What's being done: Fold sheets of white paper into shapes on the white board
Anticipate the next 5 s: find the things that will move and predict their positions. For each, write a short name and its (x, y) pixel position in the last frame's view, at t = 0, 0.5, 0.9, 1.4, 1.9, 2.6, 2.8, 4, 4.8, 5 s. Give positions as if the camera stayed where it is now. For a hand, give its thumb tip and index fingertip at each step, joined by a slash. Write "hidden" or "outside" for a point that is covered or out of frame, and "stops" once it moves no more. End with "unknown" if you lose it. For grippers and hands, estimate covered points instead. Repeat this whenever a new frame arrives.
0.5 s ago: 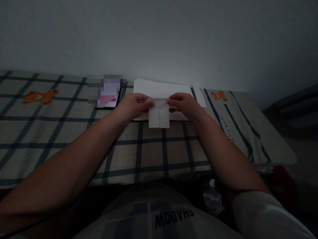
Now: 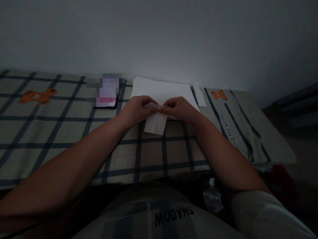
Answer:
partly folded white paper: (157, 118) (157, 112) (160, 113) (158, 104) (149, 94) (153, 101) (154, 102) (155, 104) stops
left hand: (160, 109)/(157, 108) (154, 100)/(157, 102) (154, 102)/(152, 104) (153, 100)/(151, 99) (142, 90)/(139, 89) (148, 99)/(150, 96) (148, 100)/(151, 98) (151, 99)/(151, 100) (150, 96)/(152, 100) (151, 98)/(149, 103)
right hand: (158, 110)/(162, 113) (162, 102)/(167, 105) (164, 99)/(169, 103) (167, 89)/(170, 92) (162, 103)/(159, 91) (162, 110)/(157, 94) (166, 107)/(158, 95) (164, 103)/(162, 101) stops

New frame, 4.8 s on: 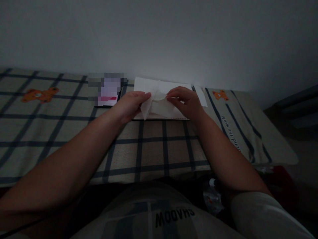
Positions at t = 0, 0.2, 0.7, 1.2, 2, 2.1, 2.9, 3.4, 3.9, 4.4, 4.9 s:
partly folded white paper: (156, 104) (157, 104) (159, 105) (161, 105) (161, 103) (161, 104) (159, 107) (158, 110) stops
left hand: (151, 95)/(153, 100) (152, 98)/(150, 102) (155, 103)/(152, 109) (160, 106)/(156, 107) (157, 103)/(157, 108) (158, 104)/(155, 109) unknown
right hand: (167, 100)/(166, 100) (167, 102)/(165, 100) (166, 100)/(164, 100) (167, 97)/(170, 102) (168, 96)/(170, 101) (168, 97)/(170, 102) (165, 100)/(164, 103) (163, 104)/(163, 106) stops

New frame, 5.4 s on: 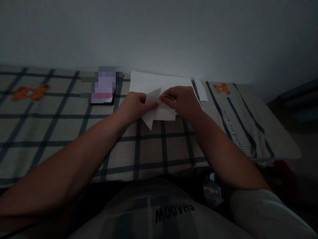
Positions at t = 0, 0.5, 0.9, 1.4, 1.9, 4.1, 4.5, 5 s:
partly folded white paper: (158, 108) (155, 105) (157, 109) (155, 109) (155, 110) (155, 101) (156, 103) (154, 106)
left hand: (157, 106)/(152, 108) (152, 101)/(148, 106) (154, 106)/(148, 111) (156, 107)/(147, 112) (153, 108)/(148, 110) (155, 96)/(152, 101) (156, 98)/(152, 103) (155, 96)/(153, 100)
right hand: (161, 98)/(161, 101) (160, 100)/(157, 94) (159, 101)/(163, 107) (157, 103)/(158, 106) (159, 106)/(158, 108) (160, 91)/(161, 99) (159, 94)/(160, 99) (156, 98)/(157, 101)

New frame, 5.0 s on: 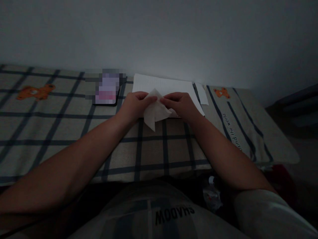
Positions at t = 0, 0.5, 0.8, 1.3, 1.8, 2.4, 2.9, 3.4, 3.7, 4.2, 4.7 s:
partly folded white paper: (156, 108) (159, 116) (159, 119) (160, 117) (159, 117) (159, 117) (158, 111) (158, 109) (157, 99) (159, 91) (157, 92)
left hand: (157, 98)/(155, 102) (162, 105)/(154, 111) (162, 108)/(159, 113) (163, 105)/(158, 112) (162, 105)/(159, 113) (161, 104)/(157, 111) unknown
right hand: (159, 100)/(159, 104) (159, 102)/(161, 103) (158, 101)/(162, 104) (161, 100)/(163, 102) (160, 99)/(163, 103) (161, 99)/(162, 101) (160, 101)/(162, 103) (160, 99)/(163, 104) (169, 87)/(162, 91) (167, 89)/(168, 95) (165, 98)/(164, 87)

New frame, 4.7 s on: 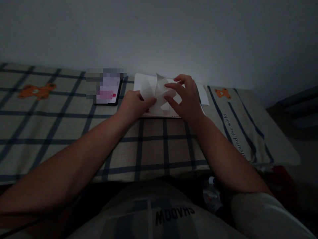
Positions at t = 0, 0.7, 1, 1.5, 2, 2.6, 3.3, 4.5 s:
partly folded white paper: (158, 92) (157, 92) (158, 92) (157, 89) (156, 89) (154, 88) stops
left hand: (155, 101)/(151, 104) (158, 101)/(154, 107) (158, 98)/(157, 103) (154, 95)/(155, 100) (158, 98)/(158, 98) stops
right hand: (166, 98)/(165, 86) (163, 99)/(164, 95) (166, 96)/(164, 97) (162, 100)/(161, 98) (164, 97)/(161, 99) (164, 100)/(159, 99) (160, 103)/(156, 100) (162, 96)/(157, 95)

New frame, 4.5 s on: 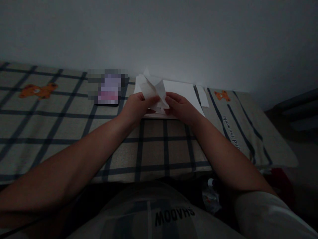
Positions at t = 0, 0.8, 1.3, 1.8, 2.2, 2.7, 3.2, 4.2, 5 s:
right hand: (163, 97)/(158, 96) (165, 95)/(162, 98) (161, 101)/(158, 98) (167, 89)/(159, 97) (158, 94)/(157, 95) (162, 91)/(159, 95) (165, 94)/(160, 89) (159, 96)/(159, 97) (160, 94)/(166, 101)

